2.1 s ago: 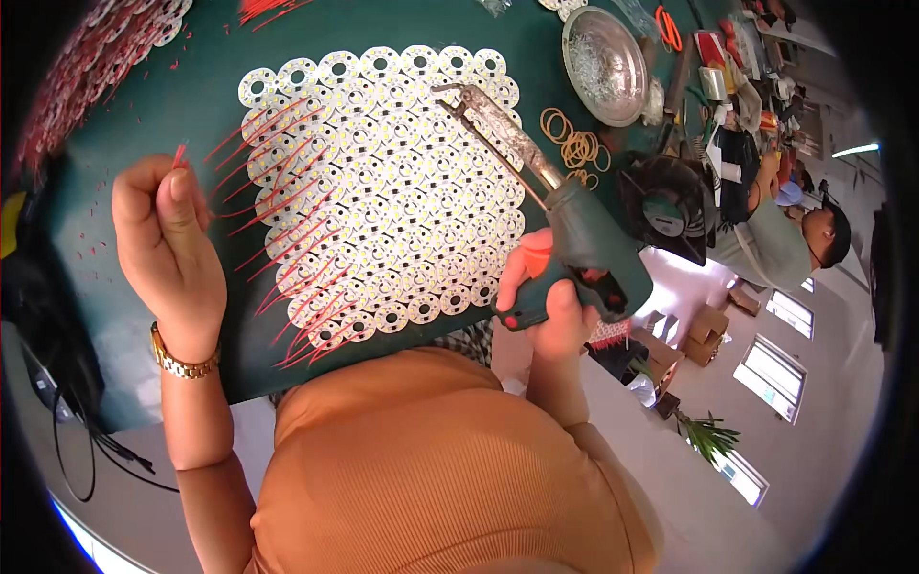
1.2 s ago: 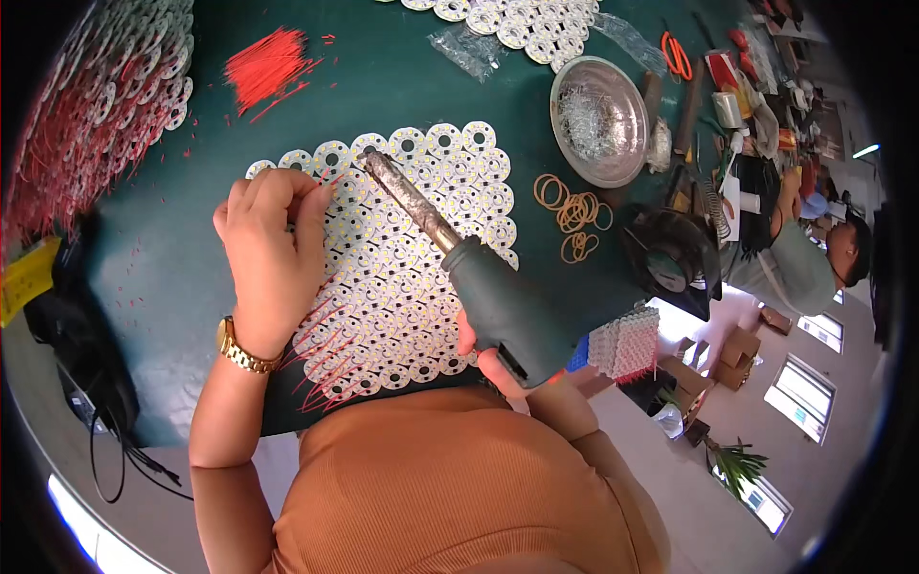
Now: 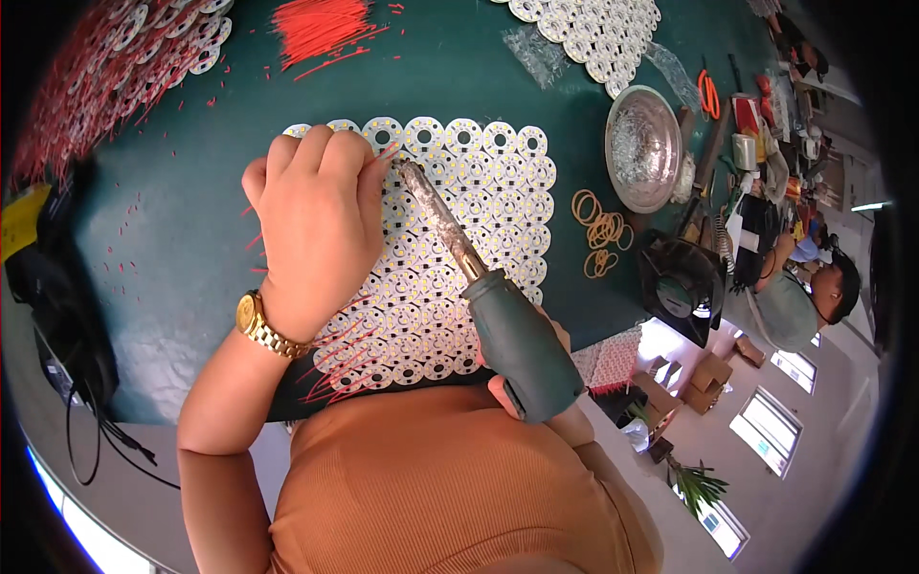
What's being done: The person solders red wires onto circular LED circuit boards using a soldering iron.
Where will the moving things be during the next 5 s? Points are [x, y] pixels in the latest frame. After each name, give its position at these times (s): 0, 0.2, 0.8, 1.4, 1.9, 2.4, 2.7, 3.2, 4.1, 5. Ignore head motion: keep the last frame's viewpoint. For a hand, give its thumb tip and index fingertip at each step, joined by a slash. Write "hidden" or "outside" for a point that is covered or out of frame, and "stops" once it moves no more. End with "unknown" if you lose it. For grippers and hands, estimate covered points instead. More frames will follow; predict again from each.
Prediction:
dark green soldering gun: [492, 298] [497, 296] [571, 307] [501, 305] [500, 304] [506, 295] [524, 297] [505, 306] [467, 302] [509, 317]
small bunch of red wires: [388, 152] [388, 150] [382, 167] [387, 173] [391, 173] [398, 171] [389, 171] [382, 186] stops
left hand: [375, 160]/[363, 165] [374, 159]/[365, 162] [368, 175]/[362, 175] [374, 181]/[369, 178] [378, 182]/[371, 179] [382, 181]/[371, 175] [372, 178]/[364, 175] [369, 204]/[357, 206] [367, 197]/[358, 201] [363, 208]/[357, 200]
right hand: [456, 389]/[479, 313] [461, 389]/[479, 316] [522, 360]/[531, 310] [472, 362]/[488, 316] [479, 355]/[486, 333] [482, 350]/[491, 336] [495, 344]/[498, 343] [481, 363]/[490, 350] [460, 371]/[476, 349] [483, 367]/[488, 355]

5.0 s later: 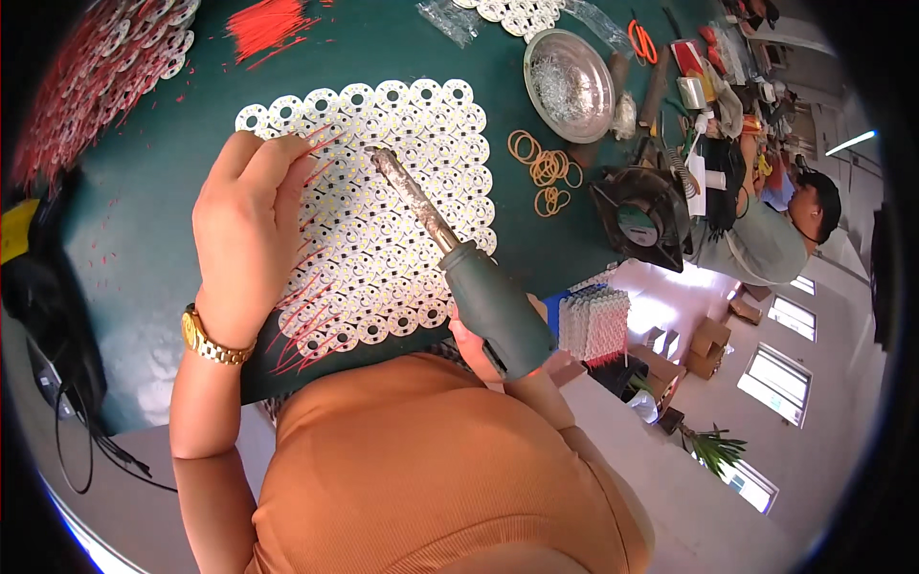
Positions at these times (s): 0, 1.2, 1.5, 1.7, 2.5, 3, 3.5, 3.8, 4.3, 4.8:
dark green soldering gun: [465, 267] [445, 270] [450, 267] [507, 269] [448, 211] [432, 219] [478, 221] [549, 195] [533, 209] [506, 223]
small bunch of red wires: [313, 145] [327, 168] [329, 170] [325, 166] hidden hidden hidden hidden hidden hidden
left hand: [304, 168]/[298, 160] [321, 185]/[313, 191] [325, 185]/[318, 193] [326, 184]/[318, 193] [327, 176]/[334, 141] [329, 177]/[334, 143] [327, 175]/[337, 143] [358, 224]/[370, 167] [359, 217]/[355, 153] [303, 201]/[285, 134]
right hand: [449, 322]/[451, 307] [431, 339]/[441, 302] [445, 328]/[452, 311] [482, 316]/[485, 301] [440, 282]/[449, 259] [432, 290]/[440, 262] [461, 287]/[462, 255] [538, 266]/[505, 230] [511, 265]/[494, 231] [485, 282]/[473, 246]

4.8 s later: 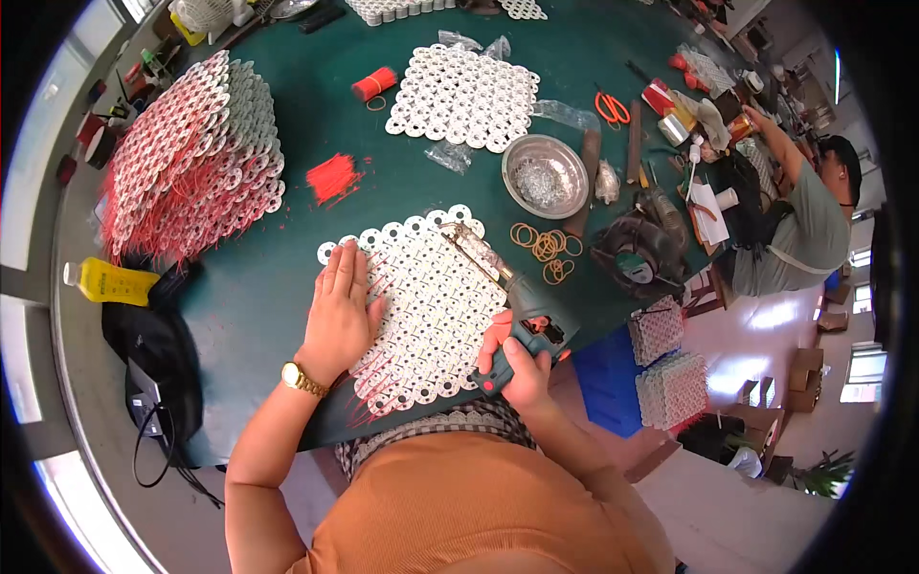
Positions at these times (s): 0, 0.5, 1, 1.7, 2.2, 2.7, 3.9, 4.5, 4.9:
dark green soldering gun: [520, 294] [510, 313] [508, 320] [533, 304] [475, 323] [471, 396] [463, 379] [484, 389] [470, 376]
small bunch of red wires: hidden hidden [327, 168] [315, 204] [359, 299] [365, 294] [369, 293] [351, 291] [375, 306]
left hand: [377, 299]/[359, 252] [326, 180]/[322, 170] [330, 170]/[323, 169] [310, 216]/[311, 213] [350, 305]/[346, 302] [357, 300]/[352, 303] [365, 298]/[357, 301] [347, 301]/[343, 303] [366, 312]/[362, 312]
right hand: [510, 341]/[500, 317] [493, 356]/[487, 331] [488, 362]/[481, 333] [518, 348]/[502, 318] [467, 393]/[466, 350] [452, 417]/[450, 397] [446, 414]/[452, 412] [452, 421]/[462, 410] [458, 423]/[461, 392]

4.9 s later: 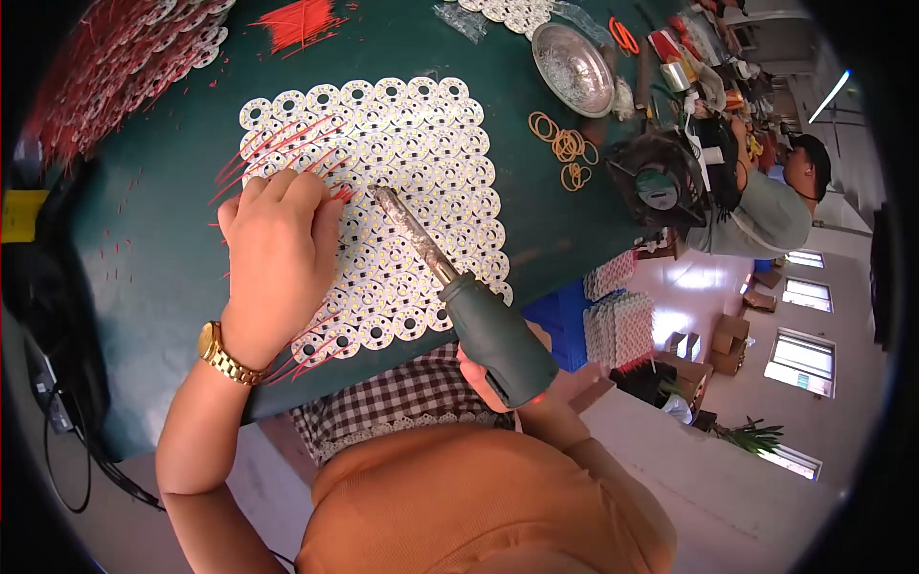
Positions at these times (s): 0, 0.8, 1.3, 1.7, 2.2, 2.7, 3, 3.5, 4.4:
dark green soldering gun: [467, 298] [449, 303] [497, 304] [514, 318] [472, 304] [472, 301] [464, 305] [474, 297] [432, 286]
small bunch of red wires: [342, 195] [340, 197] [346, 195] [284, 169] [325, 198] [331, 196] [270, 170] [358, 253] [359, 268]
left hand: [328, 204]/[322, 204] [326, 207]/[319, 209] [328, 207]/[320, 210] [278, 195]/[269, 192] [318, 217]/[306, 213] [322, 218]/[309, 213] [275, 199]/[259, 195] [328, 250]/[329, 237] [344, 278]/[328, 262]
right hand: [451, 363]/[457, 321] [454, 377]/[451, 335] [464, 359]/[467, 319] [481, 384]/[476, 330] [455, 362]/[453, 337] [461, 348]/[456, 339] [455, 361]/[453, 353] [457, 354]/[458, 338] [452, 370]/[450, 335]

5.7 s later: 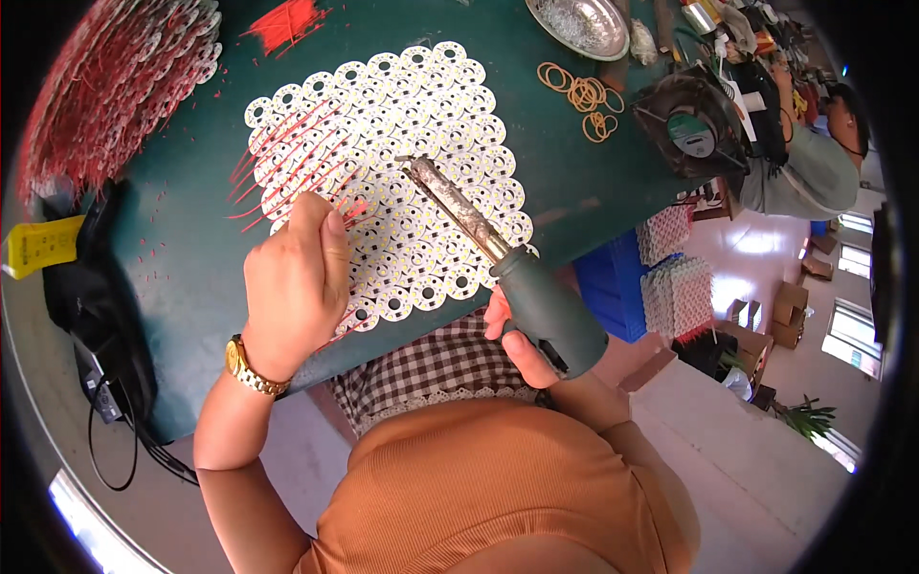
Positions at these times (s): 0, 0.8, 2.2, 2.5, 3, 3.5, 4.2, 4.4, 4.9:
dark green soldering gun: [520, 274] [486, 285] [503, 293] [527, 288] [504, 298] [486, 301] [524, 302] [545, 308] [521, 307]
small bunch of red wires: [353, 212] [347, 208] [353, 205] [282, 180] [368, 232] [370, 232] [372, 231] [343, 223] [358, 236]
left hand: [335, 216]/[324, 222] [332, 207]/[316, 229] [339, 206]/[320, 228] [282, 188]/[271, 192] [351, 222]/[333, 238] [350, 223]/[334, 239] [351, 223]/[333, 237] [327, 228]/[303, 240] [342, 243]/[331, 261]
right hand: [501, 338]/[497, 283] [483, 335]/[478, 318] [482, 340]/[485, 311] [510, 328]/[498, 303] [486, 343]/[481, 307] [473, 353]/[472, 325] [501, 334]/[502, 315] [516, 339]/[506, 316] [508, 350]/[495, 323]

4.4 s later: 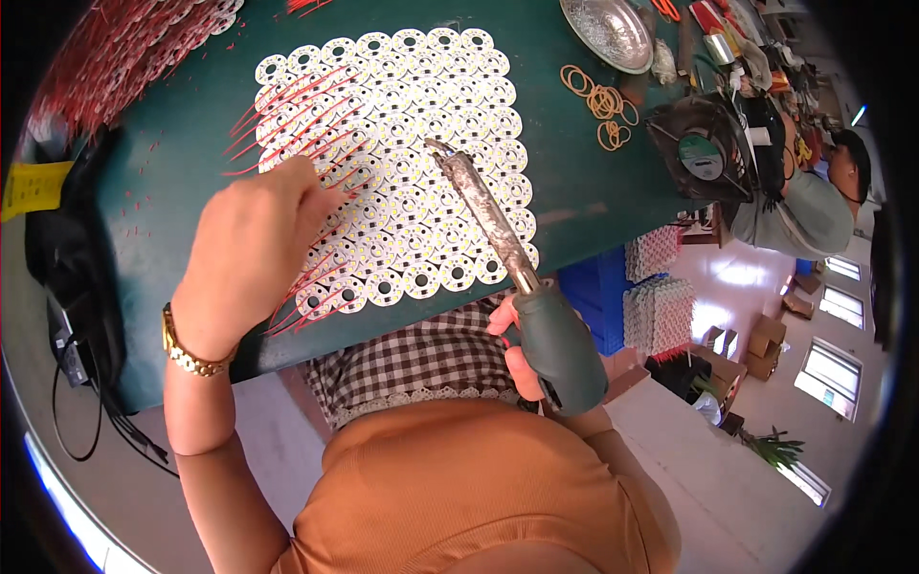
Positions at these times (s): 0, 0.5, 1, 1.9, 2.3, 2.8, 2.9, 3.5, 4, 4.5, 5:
dark green soldering gun: [541, 309] [516, 305] [497, 312] [496, 317] [513, 323] [513, 327] [506, 326] [521, 330] [524, 332] [506, 349] [500, 350]
small bunch of red wires: [345, 194] [357, 210] [356, 211] [358, 210] [360, 208] [361, 212] [362, 212] [365, 213] [322, 248] [365, 247] [367, 248]
left hand: [327, 196]/[299, 206] [339, 216]/[325, 233] [339, 215]/[323, 236] [345, 215]/[330, 236] [346, 216]/[331, 232] [354, 224]/[337, 240] [359, 224]/[339, 242] [368, 224]/[345, 244] [304, 249]/[303, 262] [355, 261]/[341, 274] [357, 263]/[344, 271]
right hand: [509, 338]/[500, 313] [498, 348]/[488, 319] [488, 341]/[479, 310] [482, 343]/[485, 318] [485, 349]/[486, 333] [480, 365]/[491, 329] [482, 365]/[491, 331] [490, 351]/[493, 335] [494, 352]/[500, 338] [496, 365]/[506, 348] [489, 369]/[501, 352]

